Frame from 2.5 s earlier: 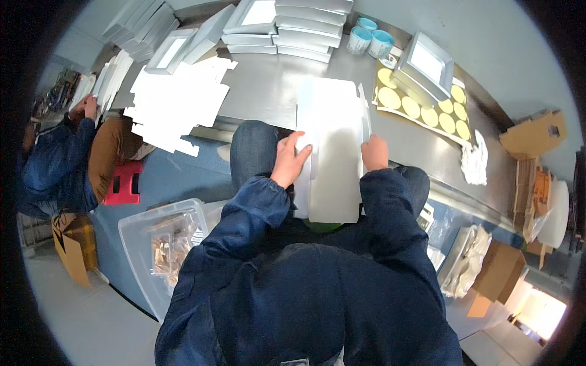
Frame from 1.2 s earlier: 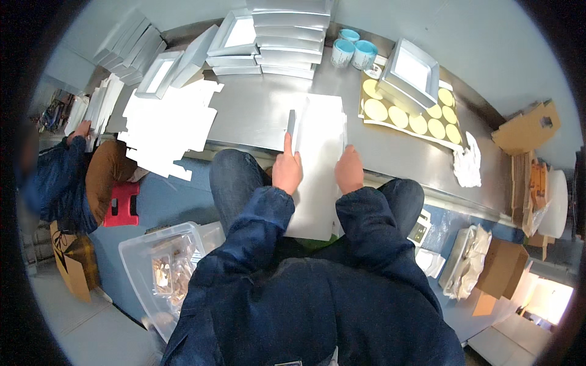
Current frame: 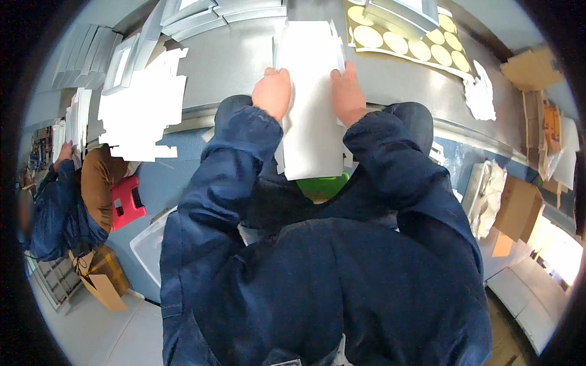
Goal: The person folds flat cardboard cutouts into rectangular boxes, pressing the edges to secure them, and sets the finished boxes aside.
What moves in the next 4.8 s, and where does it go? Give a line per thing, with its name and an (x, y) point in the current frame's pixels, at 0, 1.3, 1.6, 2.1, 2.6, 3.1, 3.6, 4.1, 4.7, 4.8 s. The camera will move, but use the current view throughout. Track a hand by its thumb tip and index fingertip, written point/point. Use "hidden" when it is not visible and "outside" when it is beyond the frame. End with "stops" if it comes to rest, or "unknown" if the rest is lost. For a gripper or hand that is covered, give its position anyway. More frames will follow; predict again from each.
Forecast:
white and silver cardboard box blank: (309, 81) (308, 82) (310, 75) (304, 64) (309, 63) (312, 64) (311, 64) (311, 63) (316, 67) (316, 66)
left hand: (280, 81)/(278, 76) (270, 121)/(281, 116) (270, 135)/(278, 121) (284, 115)/(281, 113) (292, 115)/(290, 114) (301, 114)/(298, 114) (302, 112)/(299, 113) (294, 88)/(275, 69) (287, 86)/(278, 79) (283, 85)/(280, 81)
right hand: (336, 83)/(334, 74) (364, 129)/(348, 117) (350, 130)/(340, 125) (327, 112)/(333, 109) (326, 108)/(329, 108) (322, 105)/(329, 106) (327, 105)/(334, 107) (334, 112)/(335, 110) (352, 71)/(358, 69) (346, 73)/(352, 71)

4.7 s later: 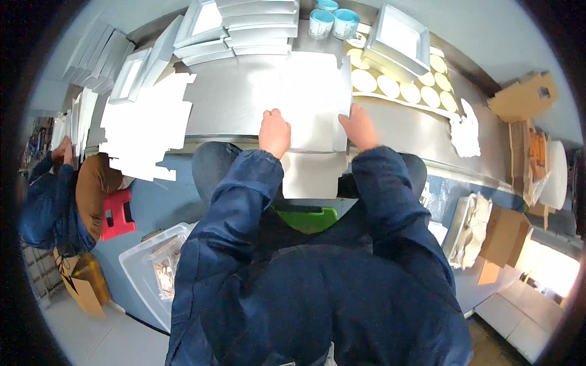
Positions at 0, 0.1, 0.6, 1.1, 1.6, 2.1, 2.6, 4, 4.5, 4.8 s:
left hand: (285, 124)/(277, 117) (282, 122)/(279, 119) (269, 161)/(289, 141) (279, 165)/(291, 140) (278, 170)/(286, 145) (278, 179)/(289, 161) (276, 174)/(283, 155) (277, 173)/(283, 163) (278, 171)/(303, 161) (285, 173)/(303, 161)
right hand: (347, 113)/(352, 111) (341, 114)/(346, 113) (345, 112)/(348, 110) (358, 155)/(362, 131) (342, 177)/(343, 154) (343, 177)/(335, 163) (344, 169)/(335, 150) (336, 171)/(329, 158) (338, 174)/(320, 153) (341, 173)/(325, 155)

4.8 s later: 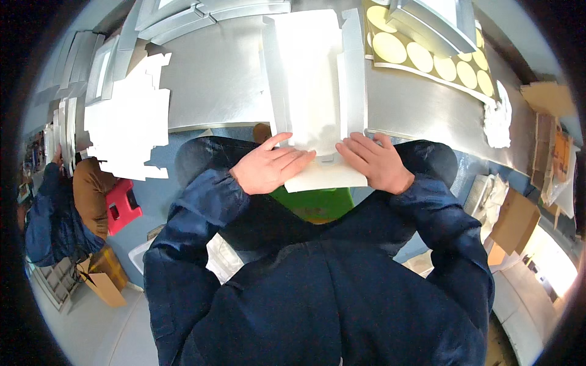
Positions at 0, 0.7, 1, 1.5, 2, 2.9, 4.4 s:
left hand: (289, 168)/(311, 154) (299, 172)/(314, 155) (298, 167)/(317, 149) (307, 160)/(305, 158) (285, 161)/(303, 147) (285, 161)/(294, 153) (300, 158)/(318, 141)
right hand: (357, 165)/(338, 145) (361, 177)/(345, 162) (361, 175)/(346, 150) (358, 182)/(340, 149) (358, 179)/(339, 152) (362, 159)/(353, 150) (351, 151)/(345, 141)

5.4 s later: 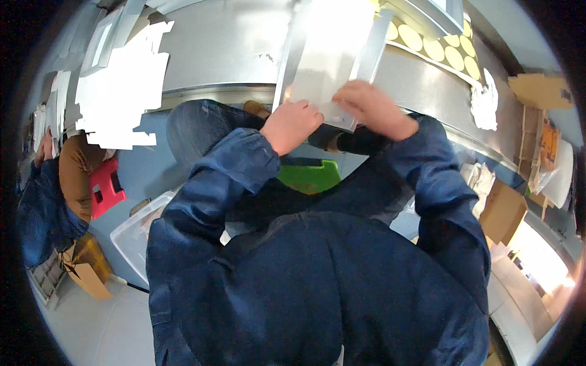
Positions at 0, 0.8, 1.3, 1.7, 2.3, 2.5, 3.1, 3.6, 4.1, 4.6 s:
white and silver cardboard box blank: (331, 57) (349, 66) (365, 80) (353, 77) (348, 79) (354, 84) (350, 82) (350, 79) (314, 49) (319, 48)
left hand: (307, 125)/(311, 121) (310, 127)/(309, 126) (319, 135)/(322, 134) (316, 137)/(322, 135) (314, 142)/(328, 142) (313, 142)/(327, 142) (318, 144)/(331, 145) (319, 140)/(326, 139) (313, 121)/(326, 113) (308, 113)/(320, 105)
right hand: (345, 108)/(337, 99) (349, 107)/(346, 106) (348, 123)/(349, 122) (349, 124)/(351, 123) (346, 133)/(348, 132) (347, 136)/(348, 135) (345, 138)/(344, 137) (341, 131)/(342, 128) (366, 122)/(358, 90) (358, 113)/(356, 97)

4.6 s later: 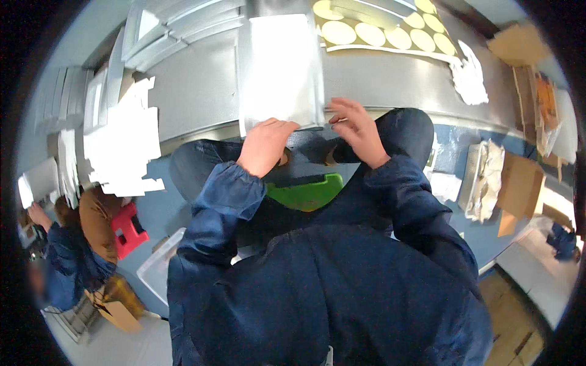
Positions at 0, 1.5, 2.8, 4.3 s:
white and silver cardboard box blank: (280, 73) (271, 60) (279, 67) (333, 93)
left hand: (286, 136)/(296, 126) (279, 129)/(285, 98) (256, 131)/(264, 120) (263, 145)/(253, 132)
right hand: (334, 125)/(328, 109) (292, 115)/(288, 122) (316, 120)/(315, 119) (267, 134)/(271, 133)

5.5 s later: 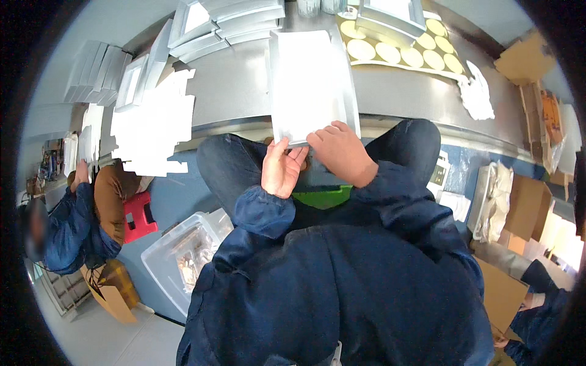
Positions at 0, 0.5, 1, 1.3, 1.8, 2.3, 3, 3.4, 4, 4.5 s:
white and silver cardboard box blank: (309, 85) (321, 86) (313, 78) (314, 85) (311, 88) (308, 86) (312, 74) (313, 71) (314, 74) (309, 76)
left hand: (283, 136)/(288, 129) (289, 110)/(275, 110) (289, 87)/(271, 87) (279, 84)/(274, 83) (283, 88)/(268, 81) (300, 148)/(300, 145) (300, 130)/(302, 127) (295, 130)/(301, 119) (300, 129)/(308, 120) (291, 133)/(294, 133)
right hand: (315, 147)/(316, 142) (344, 103)/(354, 96) (339, 84)/(350, 81) (342, 77)/(345, 78) (351, 131)/(347, 102) (355, 134)/(343, 121) (335, 123)/(332, 121) (344, 125)/(339, 113) (343, 125)/(333, 115) (319, 128)/(320, 123)

